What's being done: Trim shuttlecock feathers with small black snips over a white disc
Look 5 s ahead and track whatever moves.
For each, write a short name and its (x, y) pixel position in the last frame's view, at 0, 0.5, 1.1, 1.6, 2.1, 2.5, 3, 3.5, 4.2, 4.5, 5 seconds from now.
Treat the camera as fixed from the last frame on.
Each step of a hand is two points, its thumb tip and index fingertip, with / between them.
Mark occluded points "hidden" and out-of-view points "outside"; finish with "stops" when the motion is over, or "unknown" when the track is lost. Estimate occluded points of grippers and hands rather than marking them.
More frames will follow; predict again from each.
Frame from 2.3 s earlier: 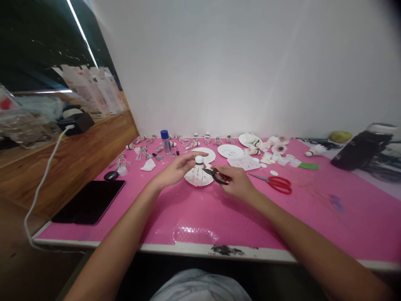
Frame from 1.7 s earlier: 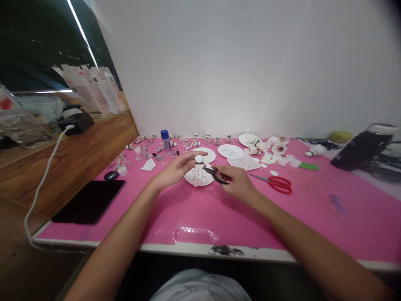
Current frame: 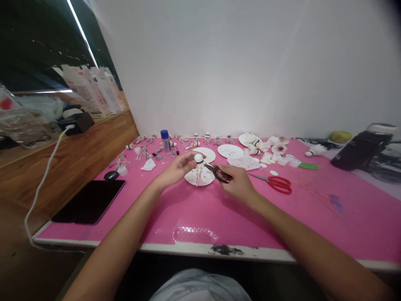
left hand: (200, 162)/(206, 156) (200, 163)/(207, 161) (202, 168)/(205, 159) (205, 170)/(206, 159) stops
right hand: (218, 175)/(211, 170) (220, 173)/(212, 165) (226, 172)/(216, 163) (225, 172)/(216, 163) (225, 173)/(215, 163) stops

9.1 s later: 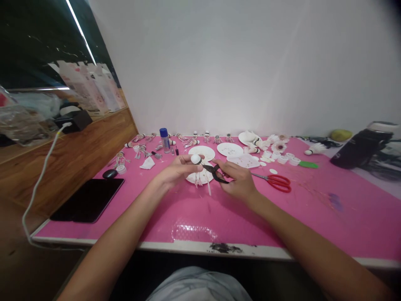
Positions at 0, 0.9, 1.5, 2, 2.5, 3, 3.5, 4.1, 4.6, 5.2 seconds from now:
small black snips: (215, 171) (215, 172) (215, 170) (215, 170) (216, 171) (215, 170) (215, 171) (215, 173) (219, 173) (223, 167)
right hand: (219, 171)/(211, 161) (215, 174)/(209, 163) (219, 174)/(210, 160) (218, 174)/(211, 161) (219, 174)/(211, 161) (218, 173)/(211, 160) (216, 174)/(211, 161) (219, 172)/(211, 162) (223, 168)/(212, 160) (226, 167)/(215, 156)

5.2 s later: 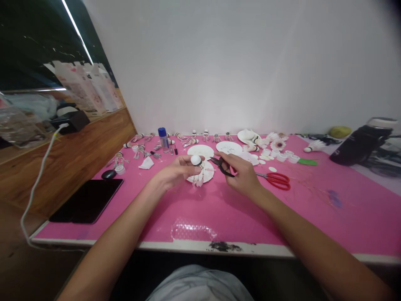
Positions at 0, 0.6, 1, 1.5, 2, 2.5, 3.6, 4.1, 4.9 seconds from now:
small black snips: (222, 166) (218, 170) stops
left hand: (201, 171)/(203, 159) (202, 169)/(203, 158) (202, 168)/(203, 158) (202, 167)/(203, 158) (201, 167)/(201, 156) (201, 167)/(201, 158) (200, 167)/(200, 156) (202, 162)/(198, 147) (201, 159)/(197, 148)
right hand: (225, 166)/(214, 154) (221, 168)/(211, 157) (221, 168)/(211, 158) (221, 167)/(211, 158) (219, 169)/(210, 160) (219, 171)/(209, 160) (218, 173)/(210, 161) (217, 174)/(209, 161) (215, 174)/(208, 162)

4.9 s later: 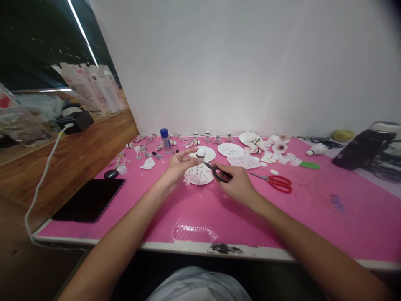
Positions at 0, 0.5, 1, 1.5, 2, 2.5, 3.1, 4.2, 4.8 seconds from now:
right hand: (216, 176)/(210, 164) (222, 168)/(213, 158) (224, 168)/(213, 158) (225, 168)/(214, 158) (226, 168)/(214, 159) (226, 170)/(214, 159) (227, 170)/(214, 160) (227, 169)/(214, 158) (230, 169)/(214, 158)

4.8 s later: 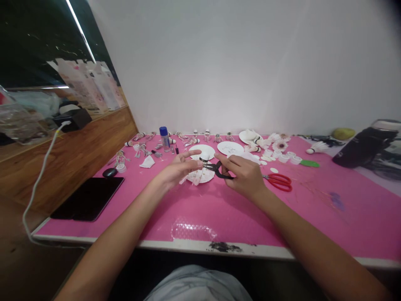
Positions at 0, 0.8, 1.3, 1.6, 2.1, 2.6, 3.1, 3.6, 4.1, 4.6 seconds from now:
white feather shuttlecock: (200, 164) (199, 165) (202, 166) (209, 171) (209, 173) (206, 172) (195, 160) (192, 160) (189, 160) (192, 160)
small black snips: (217, 169) (218, 169) (226, 163) (224, 165) (223, 164) (225, 164) (225, 163) (220, 165) stops
left hand: (203, 163)/(201, 150) (202, 164)/(199, 151) (206, 167)/(203, 154) (213, 172)/(209, 160) (214, 175)/(214, 164) (210, 170)/(208, 164) (200, 157)/(195, 151) (197, 156)/(189, 152) (193, 155)/(186, 152) (195, 155)/(194, 148)
right hand: (229, 167)/(213, 156) (233, 168)/(215, 156) (220, 163)/(216, 153) (214, 168)/(214, 155) (213, 168)/(214, 154) (215, 166)/(217, 155) (218, 164)/(217, 156) (216, 170)/(213, 159) (216, 172)/(212, 160) (217, 173)/(212, 161)

